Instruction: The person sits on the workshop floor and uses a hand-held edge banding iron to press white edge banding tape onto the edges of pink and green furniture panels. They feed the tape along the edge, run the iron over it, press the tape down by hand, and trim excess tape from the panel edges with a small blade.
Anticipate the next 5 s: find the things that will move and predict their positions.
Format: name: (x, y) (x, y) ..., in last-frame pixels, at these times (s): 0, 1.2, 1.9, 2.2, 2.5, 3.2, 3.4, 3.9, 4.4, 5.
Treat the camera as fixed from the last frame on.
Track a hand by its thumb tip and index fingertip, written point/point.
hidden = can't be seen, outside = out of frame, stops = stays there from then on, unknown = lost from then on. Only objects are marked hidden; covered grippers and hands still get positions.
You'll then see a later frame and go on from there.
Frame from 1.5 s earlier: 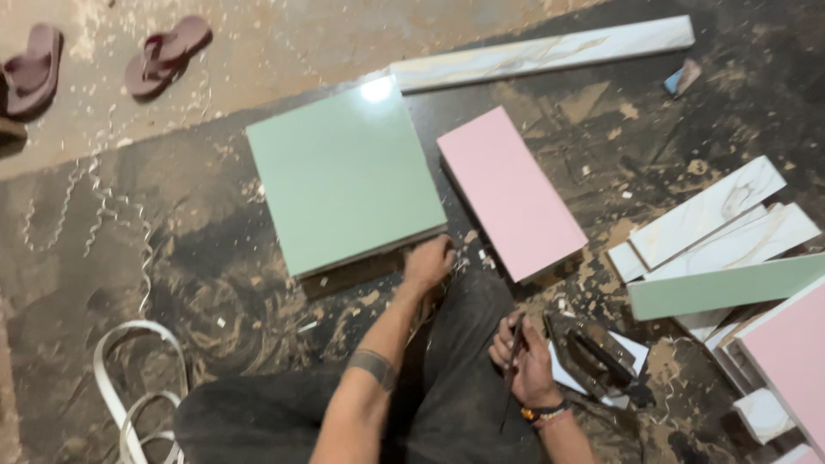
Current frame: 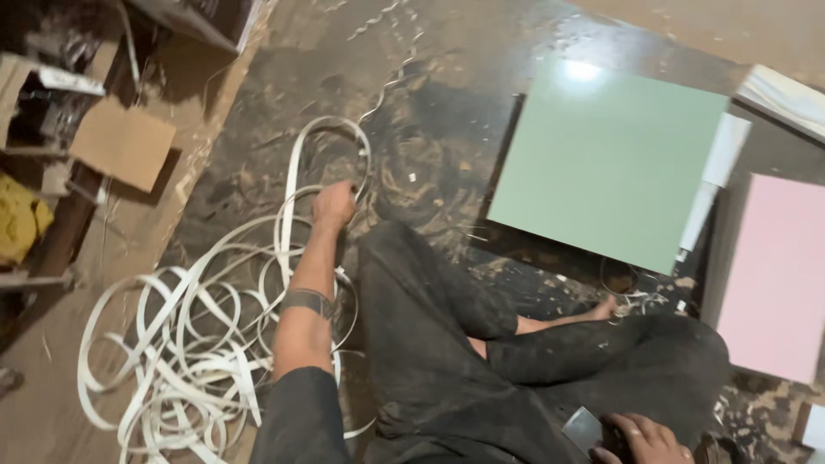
green square panel: (608, 165) (608, 165) (599, 164) (625, 186) (608, 251) (611, 248) (614, 251) (617, 250) (578, 237) (576, 245)
white edge banding tape: (206, 342) (216, 356) (321, 255) (312, 296) (328, 310) (400, 337) (412, 335) (771, 302) (769, 299) outside
flat slotted metal blade: (586, 433) (614, 459) stops
left hand: (359, 191)/(360, 182) (306, 355)/(320, 340) (406, 357)/(407, 340) (422, 343)/(424, 326) (455, 340)/(465, 317) (615, 255)/(631, 234) (605, 248)/(606, 225) (530, 214)/(540, 193) (773, 301)/(789, 293) (775, 303)/(776, 296)
right hand: (596, 441)/(609, 410) (632, 356)/(634, 344) (603, 242)/(594, 199) (708, 219)/(698, 215) (706, 265)/(685, 249) (647, 266)/(664, 241) (700, 272)/(706, 258) outside outside (752, 437)/(727, 445)

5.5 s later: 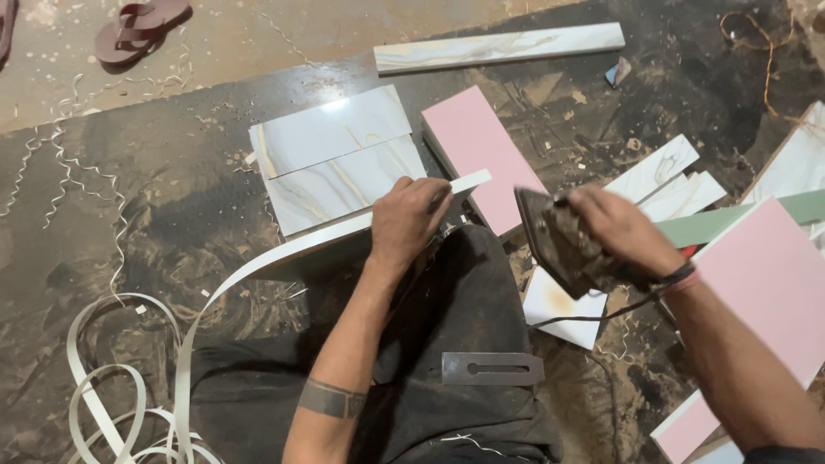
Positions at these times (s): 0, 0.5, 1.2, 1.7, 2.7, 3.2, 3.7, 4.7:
green square panel: (346, 245) (340, 244) (341, 244) (357, 233) (300, 260) (343, 238) (326, 246) (332, 269)
white edge banding tape: (335, 232) (322, 231) (220, 272) (331, 220) (258, 248) (320, 218) (290, 235) (209, 274)
metal electric iron: (574, 242) (499, 181) (368, 212) (477, 163) (314, 225) (472, 156) (371, 203) (239, 260)
left hand: (449, 195)/(445, 190) (443, 193)/(439, 185) (320, 240)/(314, 233) (318, 236)/(311, 230) (238, 264)/(228, 252) (237, 258)/(225, 245) (239, 259)/(230, 248) (226, 261)/(229, 267)
right hand: (572, 194)/(570, 208) (478, 113)/(493, 126) (335, 149)/(366, 154) (459, 89)/(472, 102) (286, 161)/(319, 158) (463, 95)/(469, 97) (348, 139)/(371, 139) (195, 200)/(241, 190)

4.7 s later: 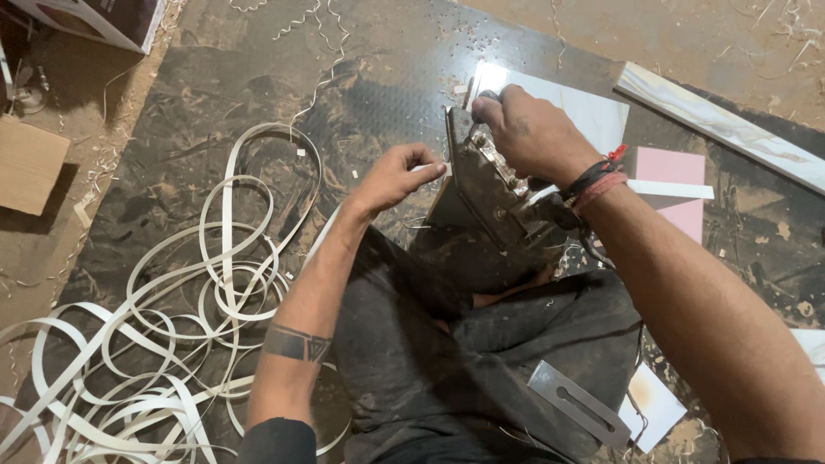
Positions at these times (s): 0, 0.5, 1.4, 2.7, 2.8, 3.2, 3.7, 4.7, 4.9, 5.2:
green square panel: (516, 232) (521, 230) (572, 261) (502, 205) (528, 207) (542, 207) (505, 203) (552, 209) stops
white edge banding tape: (436, 169) (438, 172) (429, 173) (495, 179) (516, 180) (554, 187) (520, 189) (565, 191) stops
metal electric iron: (503, 178) (504, 176) (500, 180) (590, 186) (640, 191) (766, 226) outside (673, 388) stops
left hand: (448, 166)/(439, 172) (453, 175)/(446, 181) (572, 405)/(608, 405) (453, 181)/(448, 171) (451, 182)/(445, 170) (442, 188)/(442, 163) (415, 197)/(415, 184) (443, 187)/(443, 176) (447, 179)/(445, 170) (450, 174)/(449, 165)
right hand: (481, 103)/(506, 118) (477, 108)/(500, 113) (475, 108)/(502, 118) (577, 119)/(590, 129) (634, 125)/(643, 129) (801, 165)/(775, 186) outside (661, 209)/(690, 181) (657, 208)/(678, 195) (663, 208)/(672, 198)

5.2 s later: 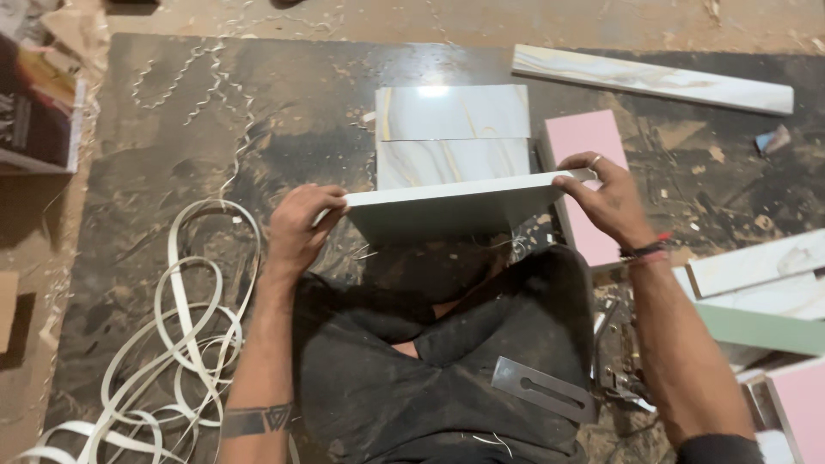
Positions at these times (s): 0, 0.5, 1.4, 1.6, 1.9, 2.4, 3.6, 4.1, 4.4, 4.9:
green square panel: (462, 209) (450, 214) (462, 211) (465, 214) (461, 215) (468, 210) (442, 224) (452, 216) (466, 212) (455, 209)
white edge banding tape: (458, 188) (455, 191) (460, 195) (451, 202) (453, 203) (471, 194) (432, 208) (448, 201) (476, 194) (458, 194)
left hand: (345, 209)/(339, 201) (348, 215)/(343, 204) (393, 156)/(384, 159) (510, 160)/(475, 124) (463, 171)/(441, 141) (367, 163)/(351, 130) (526, 153)/(496, 128) (403, 170)/(387, 158) (381, 163)/(376, 149) (425, 187)/(420, 164)
right hand: (557, 178)/(564, 166) (397, 171)/(414, 166) (551, 123)/(528, 143) (550, 128)/(527, 145) (538, 142)/(533, 154) (383, 176)/(391, 172) (555, 100)/(554, 128) (534, 114)/(546, 130) (394, 163)/(403, 167) (566, 134)/(564, 147)

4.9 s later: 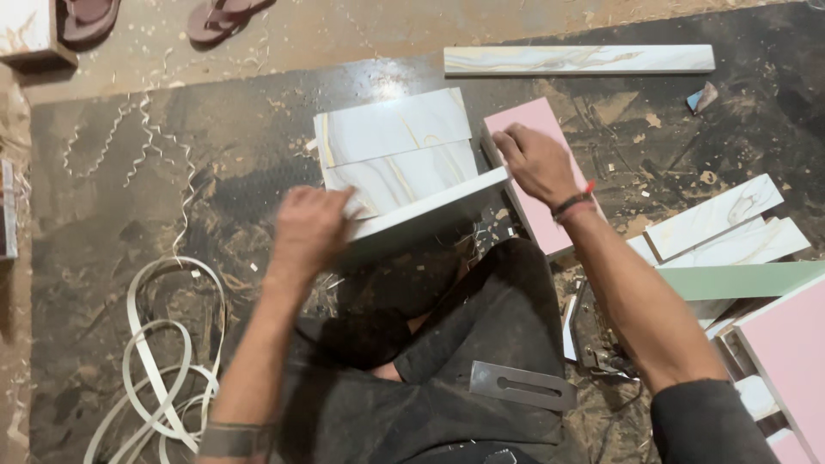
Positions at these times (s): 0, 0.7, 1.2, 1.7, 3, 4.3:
green square panel: (406, 226) (419, 239) (413, 246) (408, 251) (408, 241) (387, 233)
white edge banding tape: (406, 211) (400, 225) (400, 227) (396, 233) (401, 228) (375, 213)
left hand: (370, 212)/(360, 189) (465, 218)/(446, 208) (456, 221)/(442, 212) (458, 217)/(441, 211) (379, 246)/(364, 222) (313, 247)/(300, 226)
right hand: (497, 135)/(501, 146) (519, 180)/(512, 179) (528, 177)/(523, 183) (517, 180)/(534, 180) (453, 145)/(454, 148) (379, 224)/(382, 206)

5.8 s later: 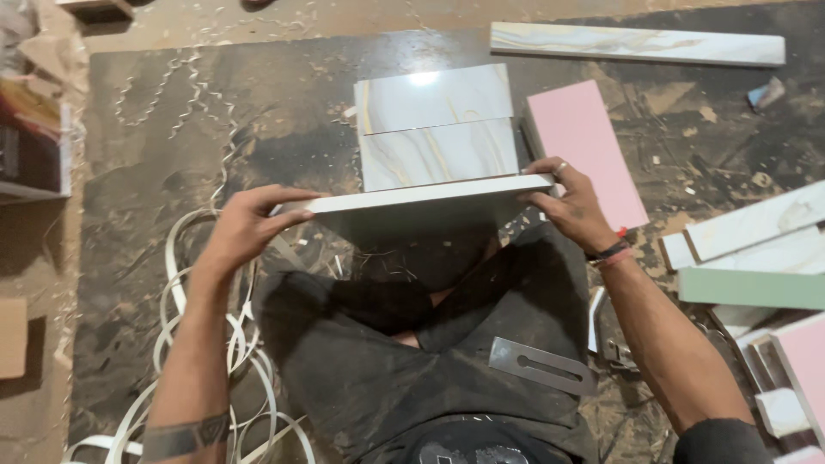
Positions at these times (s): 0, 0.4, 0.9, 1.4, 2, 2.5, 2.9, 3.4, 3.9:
green square panel: (419, 214) (453, 208) (467, 211) (480, 211) (446, 221) (431, 222) (423, 224) (440, 219) (443, 221)
white edge banding tape: (419, 193) (454, 188) (456, 197) (459, 198) (444, 201) (427, 209) (422, 210) (433, 203) (436, 202)
metal electric iron: (612, 333) (612, 333) (612, 333) (612, 333) (643, 315) (642, 176) (600, 174) (511, 181) (559, 171)
left hand: (315, 216)/(319, 195) (342, 221)/(339, 206) (445, 221)/(444, 188) (501, 196)/(496, 190) (507, 194)/(500, 191) (506, 195)/(500, 191) (508, 196)/(502, 191) (415, 215)/(403, 212) (403, 218)/(392, 206)
right hand: (525, 196)/(527, 173) (555, 178)/(554, 159) (573, 178)/(573, 163) (626, 208)/(629, 200) (642, 264)/(650, 262) (668, 110)/(667, 122) (584, 106)/(603, 118) (482, 120)/(506, 125) (542, 107)/(559, 110)

